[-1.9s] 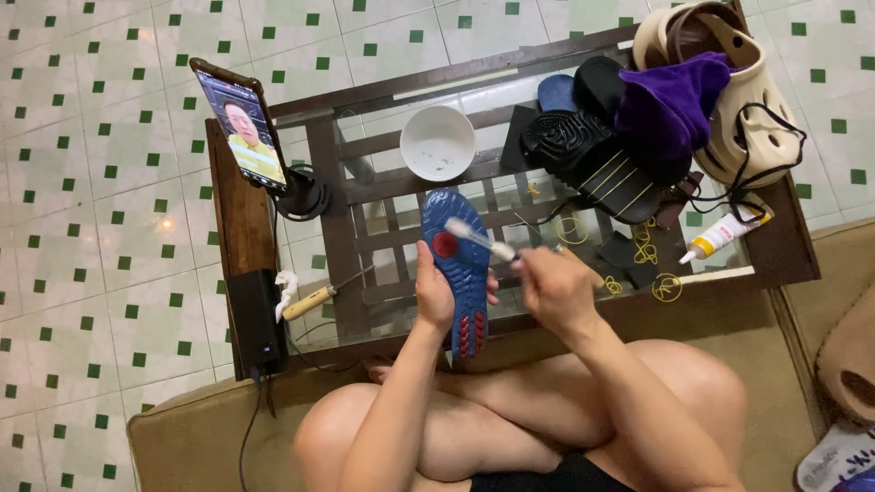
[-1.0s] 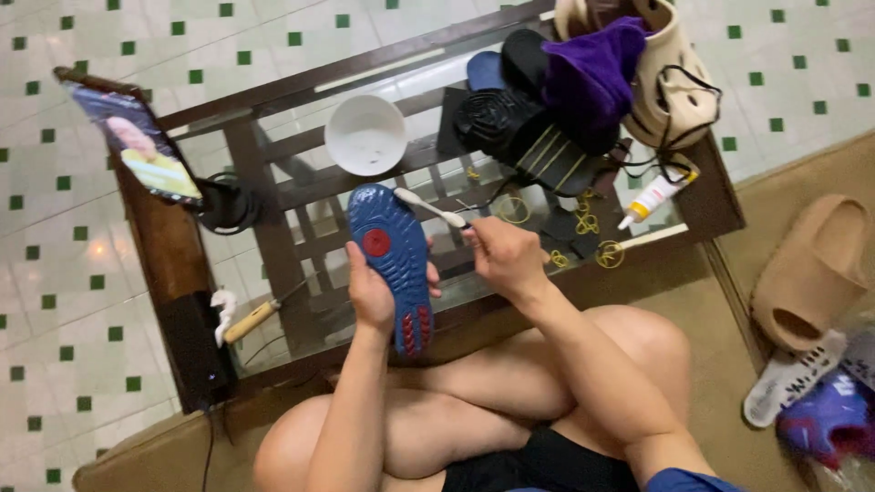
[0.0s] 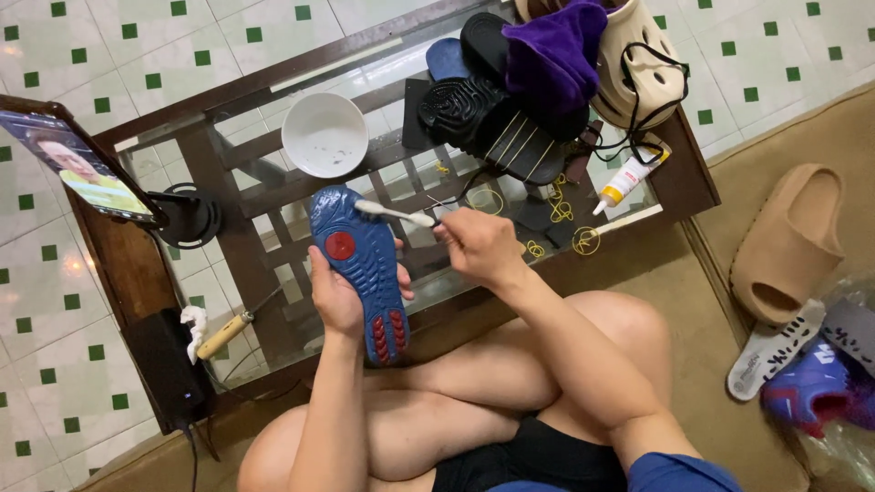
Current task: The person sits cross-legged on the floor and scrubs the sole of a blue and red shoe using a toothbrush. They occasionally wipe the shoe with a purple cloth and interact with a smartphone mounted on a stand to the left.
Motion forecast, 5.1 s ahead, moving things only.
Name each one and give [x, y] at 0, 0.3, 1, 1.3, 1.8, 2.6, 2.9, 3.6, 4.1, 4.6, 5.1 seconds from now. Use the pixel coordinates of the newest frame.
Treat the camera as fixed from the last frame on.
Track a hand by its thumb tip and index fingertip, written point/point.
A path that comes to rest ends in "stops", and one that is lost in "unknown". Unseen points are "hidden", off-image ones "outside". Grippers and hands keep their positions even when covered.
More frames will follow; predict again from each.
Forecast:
blue and red shoe sole: [365, 271] [364, 272] [347, 273] [349, 270] [349, 270] [347, 268] [347, 268] [351, 272] stops
blue and white toothbrush: [418, 219] [437, 203] [628, 121] [722, 115] [749, 117] [608, 156] [500, 178] [460, 206] [423, 228] [408, 256] [410, 245]
black shoelace: [643, 109] [643, 109] [643, 109] [638, 119] [626, 133] [615, 134] stops
reddish-brown sandpaper strip: [581, 154] [581, 154] [639, 164] [665, 169] [662, 183] [555, 185] [478, 200] [464, 196] stops
left hand: [302, 246]/[397, 239] [298, 249]/[397, 241] [280, 256]/[383, 238] [292, 255]/[376, 237] [293, 256]/[373, 236] [283, 255]/[378, 232] [281, 253]/[378, 232] [281, 249]/[379, 232] [301, 240]/[371, 224] [301, 243]/[367, 226] [302, 242]/[364, 225]
right hand: [437, 228]/[443, 231] [453, 216]/[457, 220] [606, 171]/[616, 162] [688, 176]/[677, 173] [697, 199]/[694, 180] [577, 205]/[577, 199] [499, 211]/[501, 206] [478, 223]/[474, 221] [440, 244]/[440, 232] [430, 263]/[428, 256] [427, 255]/[426, 246]

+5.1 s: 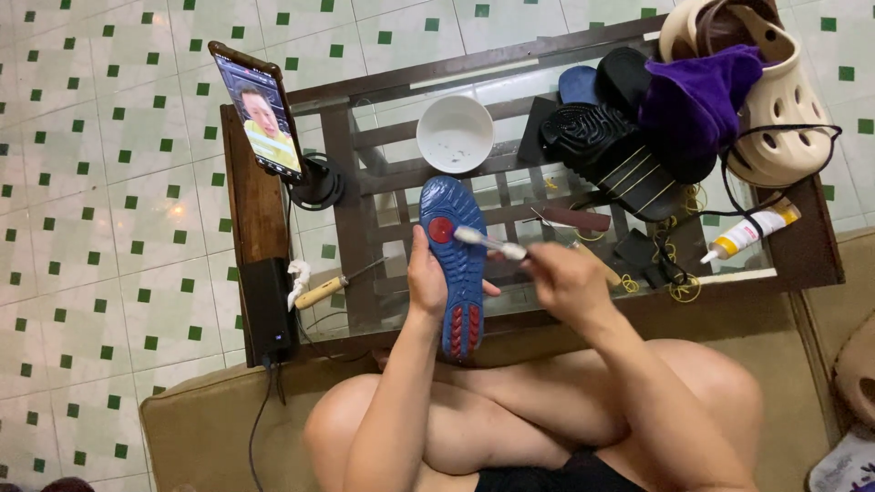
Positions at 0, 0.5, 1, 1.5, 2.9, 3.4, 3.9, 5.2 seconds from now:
blue and red shoe sole: [457, 264] [454, 262] [454, 265] [461, 268] [465, 272] [475, 273] [478, 273] [462, 267]
blue and white toothbrush: [510, 250] [530, 233] [529, 254] [510, 271] [530, 238] [553, 214] [518, 244] [535, 223]
left hand: [416, 224]/[472, 222] [411, 222]/[473, 223] [412, 222]/[476, 226] [428, 221]/[488, 231] [435, 222]/[496, 238] [447, 228]/[507, 246] [431, 232]/[503, 246] [402, 222]/[493, 250]
right hand: [524, 263]/[526, 254] [545, 244]/[543, 239] [548, 252]/[539, 249] [541, 252]/[517, 255] [552, 233]/[540, 231] [569, 221]/[569, 214] [537, 248]/[534, 247] [551, 231]/[549, 225]

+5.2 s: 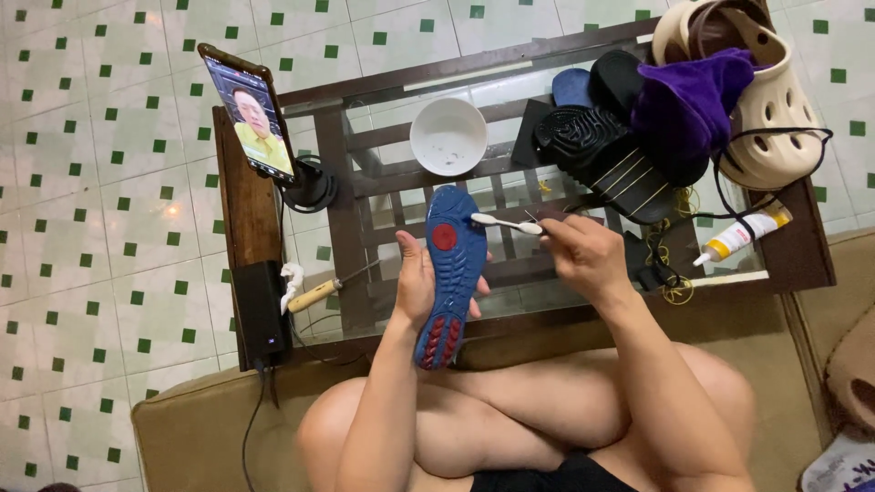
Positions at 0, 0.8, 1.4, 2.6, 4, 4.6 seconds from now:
blue and red shoe sole: [454, 272] [444, 267] stops
blue and white toothbrush: [528, 227] [530, 232] [520, 251] [526, 229] stops
left hand: [393, 226]/[485, 254] [394, 223]/[469, 234] [392, 223]/[461, 230] stops
right hand: [544, 234]/[542, 229] [550, 232]/[545, 230] [541, 248]/[531, 244] [541, 233]/[541, 224] stops

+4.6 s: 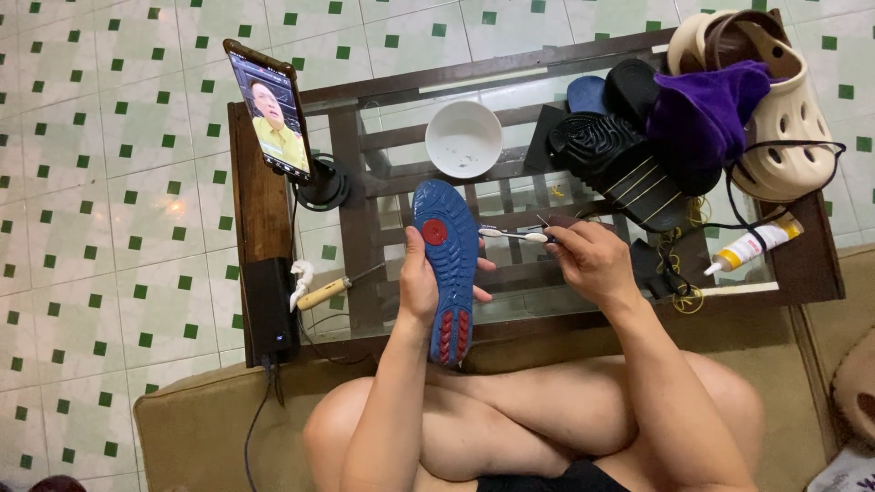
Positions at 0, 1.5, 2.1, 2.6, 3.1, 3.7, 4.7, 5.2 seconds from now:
blue and red shoe sole: [450, 268] [452, 272] [455, 271] [455, 270] [456, 270] [463, 272] [469, 273] [439, 275]
blue and white toothbrush: [535, 236] [536, 241] [531, 259] [515, 274] [514, 274] [519, 255] [549, 211] [510, 158]
left hand: [409, 225]/[472, 229] [415, 227]/[477, 231] [417, 225]/[481, 232] [421, 224]/[481, 234] [423, 226]/[482, 235] [433, 228]/[490, 238] [443, 230]/[497, 242] [399, 229]/[458, 230]
right hand: [549, 241]/[550, 232] [561, 246]/[550, 241] [549, 255]/[542, 253] [526, 269]/[530, 265] [533, 266]/[526, 262] [537, 259]/[533, 255] [566, 230]/[563, 215] [538, 172]/[538, 173]

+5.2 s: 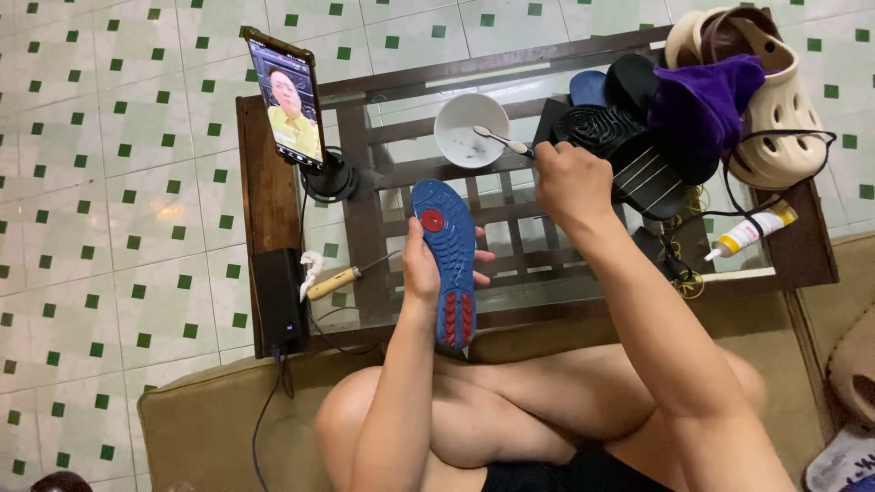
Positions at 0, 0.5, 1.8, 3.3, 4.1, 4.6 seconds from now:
blue and red shoe sole: [448, 261] [444, 260] [460, 254] [475, 259] [447, 247] [446, 246]
blue and white toothbrush: [517, 146] [530, 159] [535, 224] [550, 200] [500, 303] [503, 297]
left hand: [410, 216]/[467, 218] [400, 217]/[460, 217] [464, 215]/[471, 212] [485, 230]/[491, 210] [446, 212]/[456, 214] [444, 207]/[450, 208]
right hand: [544, 160]/[545, 161] [548, 180]/[552, 174] [551, 233]/[547, 228] [561, 212]/[556, 208] [521, 299]/[508, 292] [522, 294]/[509, 292]

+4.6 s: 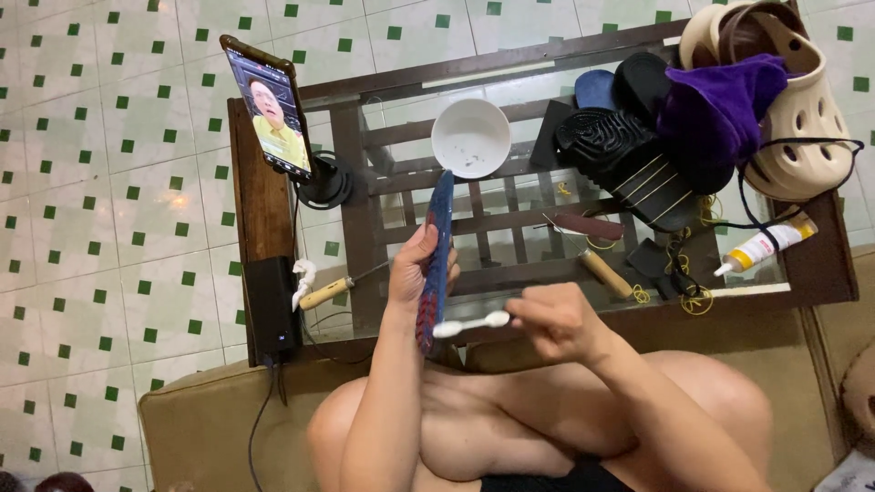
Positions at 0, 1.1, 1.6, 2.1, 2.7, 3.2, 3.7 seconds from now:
blue and red shoe sole: [437, 262] [461, 271] [483, 245] [499, 250] [478, 243] [480, 242] [489, 244]
blue and white toothbrush: [495, 320] [535, 249] [570, 243] [574, 226] [556, 245] [522, 250] [550, 214]
left hand: [436, 222]/[443, 223] [469, 240]/[477, 226] [494, 257]/[477, 248] [487, 259]/[493, 255] [486, 248]/[476, 244] [491, 259]/[472, 257] [497, 259]/[480, 246]
right hand: [514, 318]/[502, 314] [550, 258]/[545, 254] [583, 265]/[574, 247] [591, 245]/[583, 229] [566, 260]/[555, 245] [534, 268]/[529, 246] [560, 233]/[557, 221]

